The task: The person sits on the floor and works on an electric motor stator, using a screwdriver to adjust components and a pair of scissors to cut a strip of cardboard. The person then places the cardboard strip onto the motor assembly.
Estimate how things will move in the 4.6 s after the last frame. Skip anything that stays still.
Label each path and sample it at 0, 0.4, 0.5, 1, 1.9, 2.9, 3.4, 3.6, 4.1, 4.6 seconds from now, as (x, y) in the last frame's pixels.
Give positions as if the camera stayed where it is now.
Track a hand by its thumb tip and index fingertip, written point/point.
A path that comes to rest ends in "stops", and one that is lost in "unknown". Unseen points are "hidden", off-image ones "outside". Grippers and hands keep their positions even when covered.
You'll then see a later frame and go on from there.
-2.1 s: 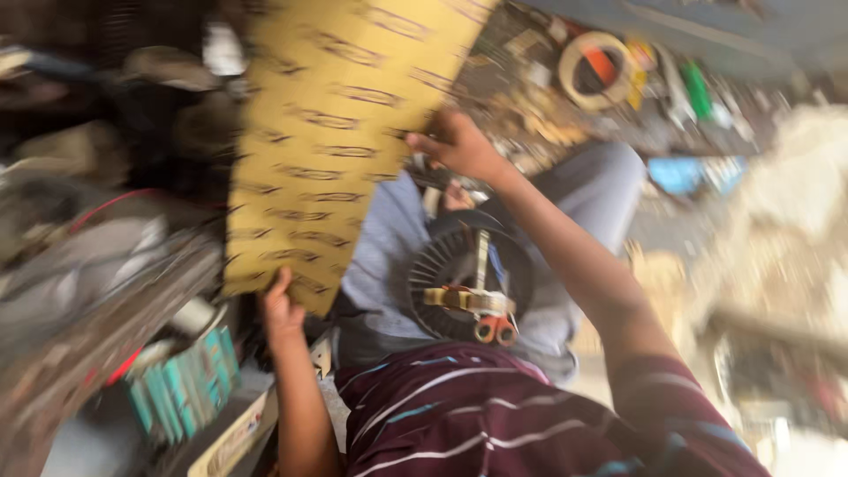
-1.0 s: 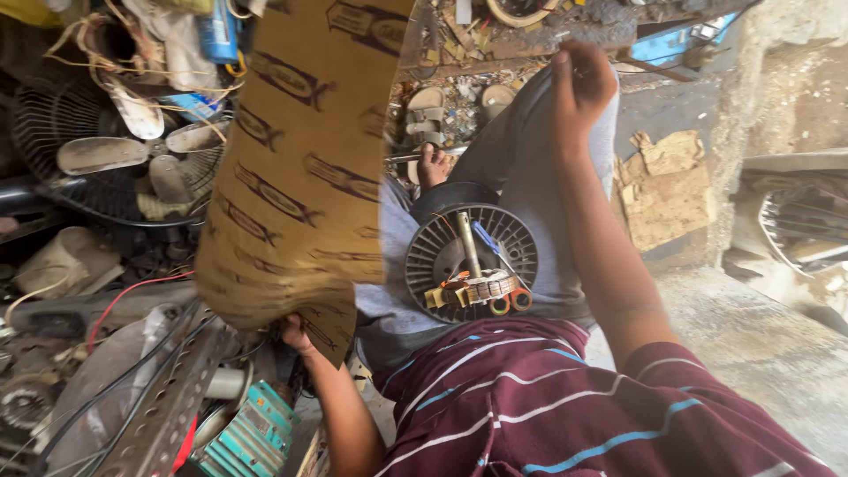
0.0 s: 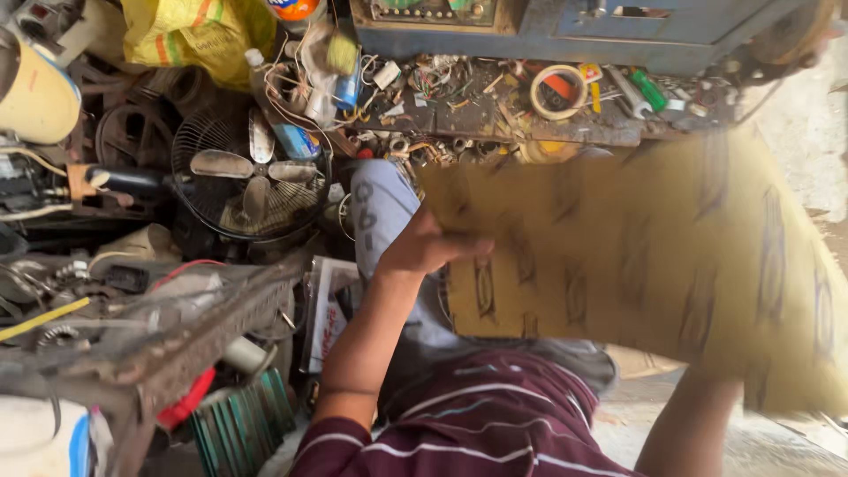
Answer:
yellow printed insulation sheet: (636, 258) (573, 263) (557, 266) (590, 263) (601, 266) (580, 290) (578, 295) (577, 298) stops
small white paper piece: hidden hidden hidden (499, 302) (526, 326) (517, 345) (514, 348) stops
left hand: (475, 248)/(475, 193) (477, 266)/(480, 248) (475, 269)/(475, 253) (482, 310)/(480, 301) (525, 328)/(524, 298) (511, 343)/(510, 326) (506, 344)/(506, 335) (507, 350)/(509, 354) (511, 351)/(510, 362) (507, 350)/(508, 365)
right hand: (746, 252)/(752, 249) (802, 323)/(784, 321) (686, 310)/(680, 290) (508, 305)/(514, 299) (550, 337)/(552, 309) (530, 342)/(542, 313) (524, 349)/(546, 315) (523, 352)/(549, 318) (523, 354)/(531, 331) (525, 352)/(527, 339)

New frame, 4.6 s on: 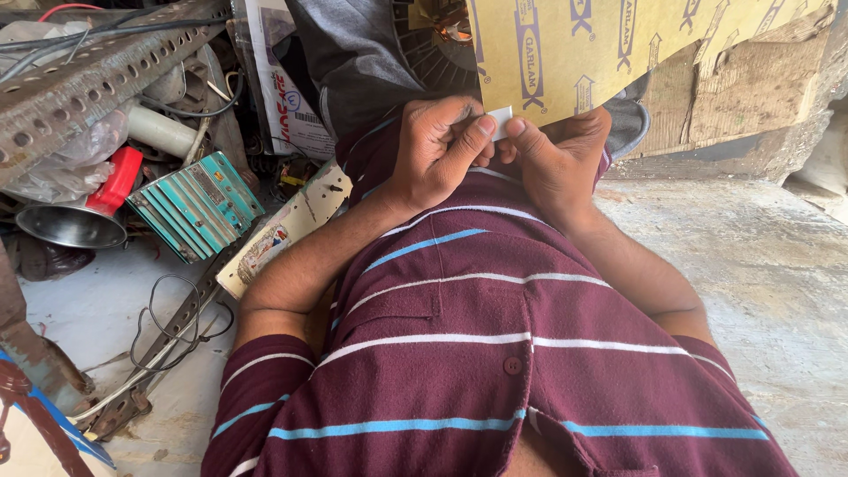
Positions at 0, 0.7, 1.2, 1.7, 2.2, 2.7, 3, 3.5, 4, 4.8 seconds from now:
yellow printed insulation sheet: (610, 40) (609, 47) (609, 52) (612, 41) outside outside outside outside outside (562, 6)
orange-handled scissors: hidden hidden hidden hidden hidden hidden hidden hidden (549, 160) (509, 152)
small white paper piece: (500, 122) (499, 125) (500, 124) (500, 117) (474, 116) (432, 103) (461, 88) (425, 75) (479, 77) (481, 87)
left hand: (488, 118)/(490, 139) (490, 123)/(496, 138) (492, 124)/(497, 138) (497, 124)/(493, 140) (471, 120)/(462, 140) (425, 110)/(421, 120) (449, 92)/(449, 96) (422, 76)/(416, 89) (470, 83)/(465, 97) (477, 90)/(472, 113)
right hand: (515, 121)/(521, 103) (511, 126)/(520, 106) (512, 125)/(520, 107) (510, 121)/(517, 107) outside (643, 38)/(650, 6) (519, 102)/(527, 79) (497, 87)/(516, 40) (545, 200)/(536, 169) (503, 201)/(492, 164)

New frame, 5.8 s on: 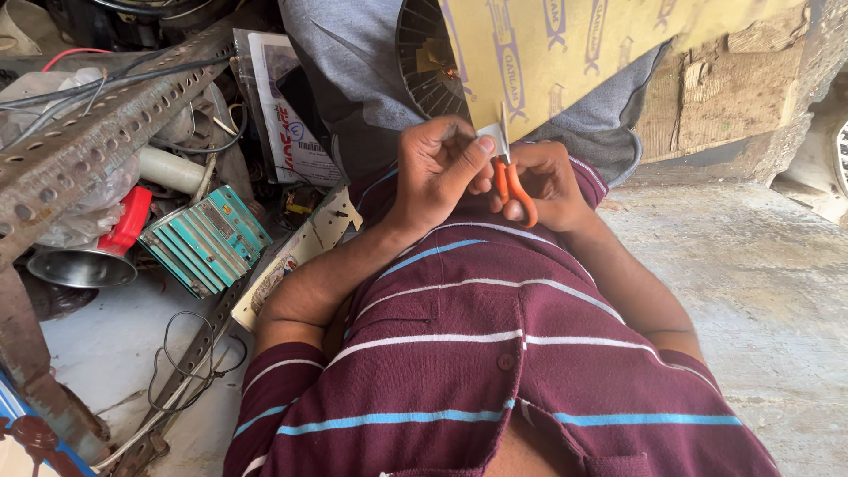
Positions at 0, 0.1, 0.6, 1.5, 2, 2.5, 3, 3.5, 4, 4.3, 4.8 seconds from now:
yellow printed insulation sheet: (570, 46) (572, 45) (589, 35) (583, 52) (584, 56) (588, 57) (594, 34) (597, 23) (599, 27) (596, 33) (599, 24)
orange-handled scissors: (507, 172) (505, 171) (579, 154) (608, 128) (611, 132) (611, 134) (541, 194) (517, 185) (512, 177) stops
small white paper piece: (490, 138) (487, 137) (475, 133) (481, 122) (480, 125) (480, 123) (465, 108) (463, 97) (473, 106) stops
left hand: (486, 139)/(481, 157) (483, 140)/(480, 157) (470, 135)/(463, 155) (479, 123)/(473, 146) (477, 125)/(474, 146) (476, 127)/(472, 145) (464, 110)/(457, 134) (462, 99)/(460, 124) (471, 109)/(465, 136) stops
right hand: (504, 213)/(497, 191) (501, 211)/(491, 187) (574, 188)/(546, 144) (546, 129)/(546, 104) (548, 131)/(549, 104) (548, 132)/(553, 102) (539, 231)/(519, 190) (534, 228)/(500, 216) (510, 222)/(492, 201) (507, 220)/(497, 204) (503, 211)/(497, 194)

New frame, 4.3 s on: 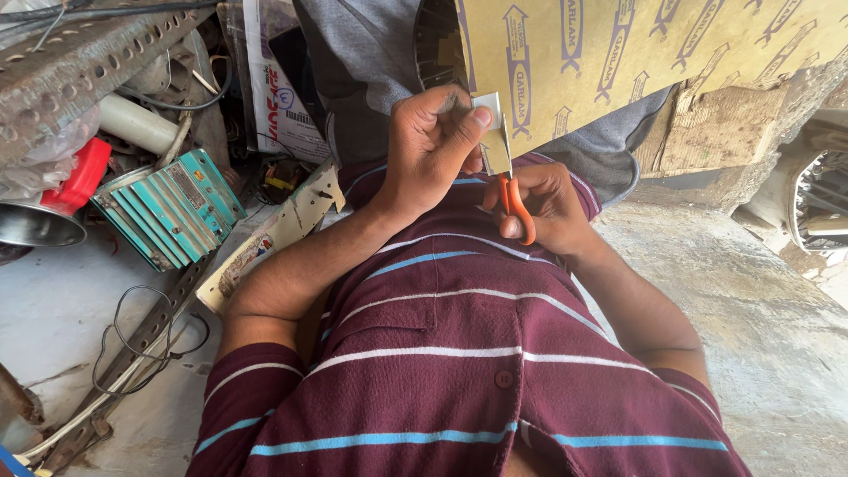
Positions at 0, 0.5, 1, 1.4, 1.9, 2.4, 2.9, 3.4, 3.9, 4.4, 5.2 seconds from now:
yellow printed insulation sheet: (629, 56) (634, 47) (634, 36) (643, 30) (670, 30) (634, 49) (621, 48) (614, 53) (610, 63) (609, 57) (622, 43)
orange-handled scissors: (511, 186) (514, 184) (510, 180) (516, 176) (611, 152) (620, 38) (612, 53) (633, 141) (513, 189) (512, 193) (506, 186)
small white paper piece: (488, 110) (490, 111) (489, 110) (491, 113) (494, 114) (488, 125) (477, 102) (468, 103) (468, 105) (473, 108) (474, 110)
left hand: (487, 113)/(475, 139) (487, 112)/(477, 139) (488, 112)/(476, 142) (491, 117)/(480, 143) (490, 116)/(478, 141) (489, 127)/(469, 142) (477, 103)/(461, 116) (467, 104)/(461, 127) (466, 106)/(460, 133) (472, 110)/(464, 138) (474, 115)/(468, 140)
right hand: (503, 230)/(492, 209) (500, 220)/(494, 200) (498, 208)/(492, 186) (502, 207)/(494, 185) (598, 174)/(581, 149) (555, 55)/outside (543, 64)/outside (584, 168)/(608, 104) (538, 230)/(500, 223) (502, 222)/(478, 204) (491, 214)/(488, 202)

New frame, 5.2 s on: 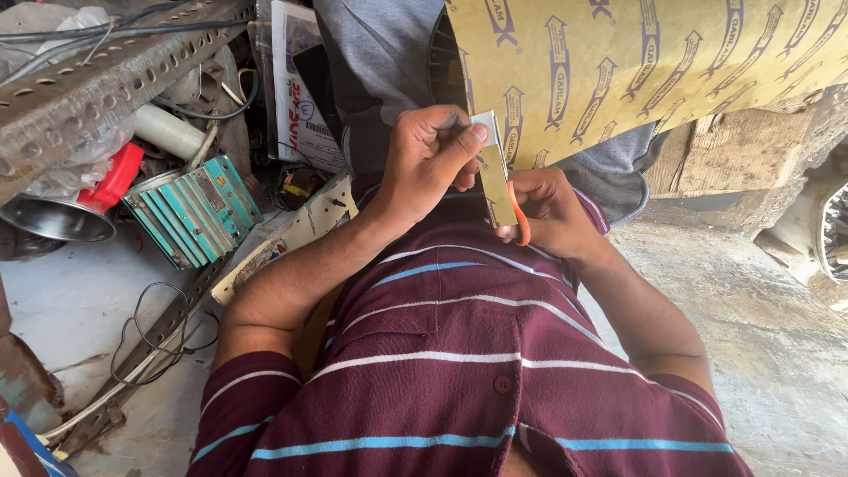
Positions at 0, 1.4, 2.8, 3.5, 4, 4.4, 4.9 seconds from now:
yellow printed insulation sheet: (629, 66) (640, 68) (653, 59) (660, 48) (657, 49) (654, 51) (662, 48)
orange-handled scissors: (514, 201) (517, 209) (522, 188) (516, 172) (515, 173) (527, 197) (527, 185)
small white paper piece: (484, 127) (482, 102) (493, 124) (479, 80) (479, 78) (480, 79) (482, 85)
left hand: (483, 131)/(476, 155) (482, 103)/(474, 132) (493, 125)/(485, 153) (480, 83)/(472, 117) (477, 83)/(478, 112) (477, 82)/(477, 110) (483, 91)/(475, 124)
right hand: (497, 228)/(496, 216) (499, 222)/(501, 215) (509, 203)/(501, 190) (494, 210)/(496, 191) (496, 210)/(495, 191) (508, 204)/(511, 197) (507, 197)/(508, 189)

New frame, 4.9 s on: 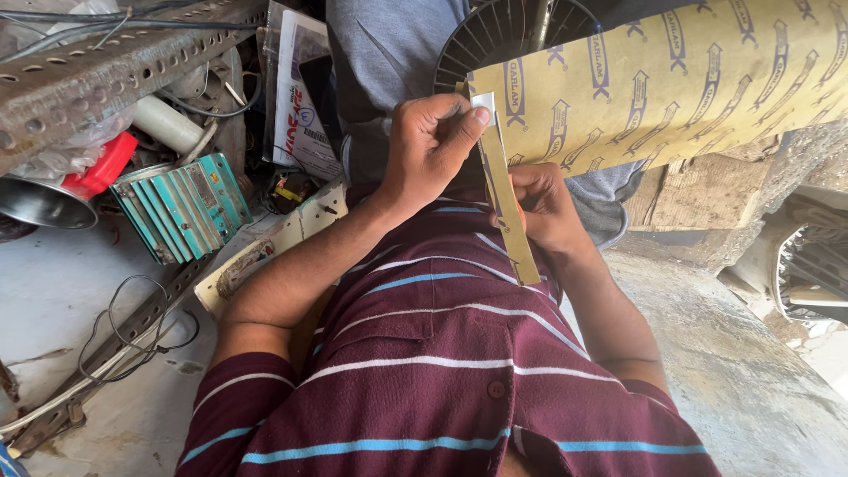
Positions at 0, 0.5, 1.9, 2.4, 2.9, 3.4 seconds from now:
yellow printed insulation sheet: (649, 90) (675, 86) (681, 88) (692, 76) (697, 71) (697, 68)
orange-handled scissors: (518, 205) (533, 213) (546, 227) (553, 204) (561, 215) (543, 191)
small white paper piece: (484, 107) (499, 135) (495, 130) (501, 133) (509, 135) (498, 131)
left hand: (485, 113)/(474, 144) (498, 140)/(483, 169) (497, 137)/(474, 174) (504, 140)/(484, 177) (510, 144)/(489, 181) (500, 139)/(481, 176)
right hand: (499, 215)/(498, 209) (511, 227)/(505, 216) (528, 246)/(519, 230) (542, 235)/(534, 222) (543, 233)/(536, 223) (537, 226)/(527, 216)

